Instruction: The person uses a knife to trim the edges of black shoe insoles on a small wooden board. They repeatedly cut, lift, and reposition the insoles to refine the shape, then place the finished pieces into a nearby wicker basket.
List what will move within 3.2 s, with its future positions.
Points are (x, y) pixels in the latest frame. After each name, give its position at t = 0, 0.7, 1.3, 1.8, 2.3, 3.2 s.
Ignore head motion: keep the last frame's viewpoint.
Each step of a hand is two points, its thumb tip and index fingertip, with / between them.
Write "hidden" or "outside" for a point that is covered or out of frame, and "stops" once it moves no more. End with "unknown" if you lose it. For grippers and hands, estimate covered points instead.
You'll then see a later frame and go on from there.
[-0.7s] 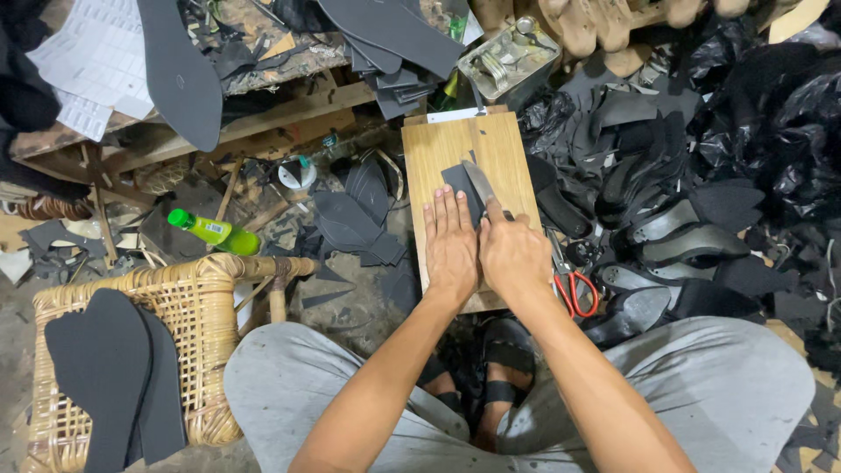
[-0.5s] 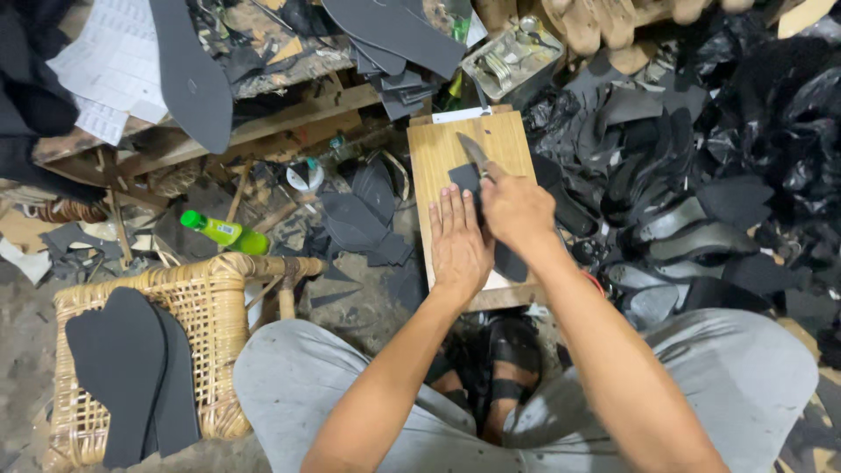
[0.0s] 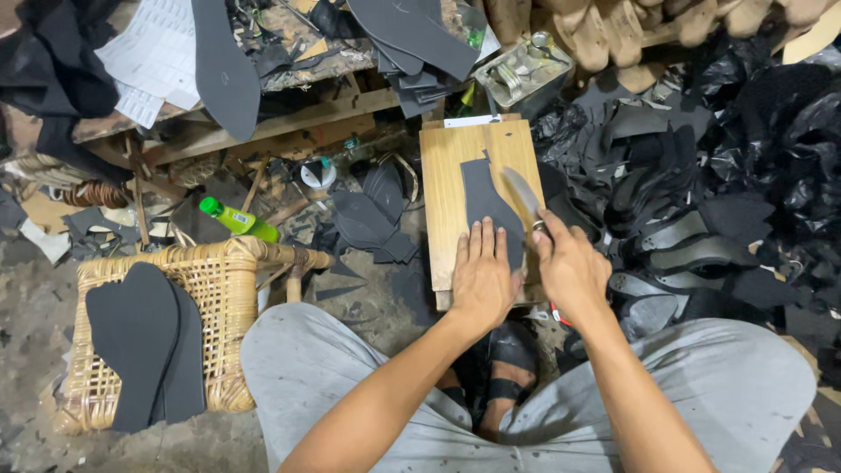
knife with curved blade: (530, 206) (500, 249) (495, 236) (496, 230) (494, 221) (500, 217)
left hand: (521, 276)/(497, 229) (508, 293)/(500, 251) (503, 296)/(499, 255) (504, 293)/(500, 251) (509, 296)/(496, 247) (519, 292)/(500, 242)
right hand: (538, 236)/(544, 212) (506, 283)/(509, 257) (499, 269)/(502, 243) (499, 262)/(502, 236) (497, 254)/(500, 227) (501, 249)/(505, 222)

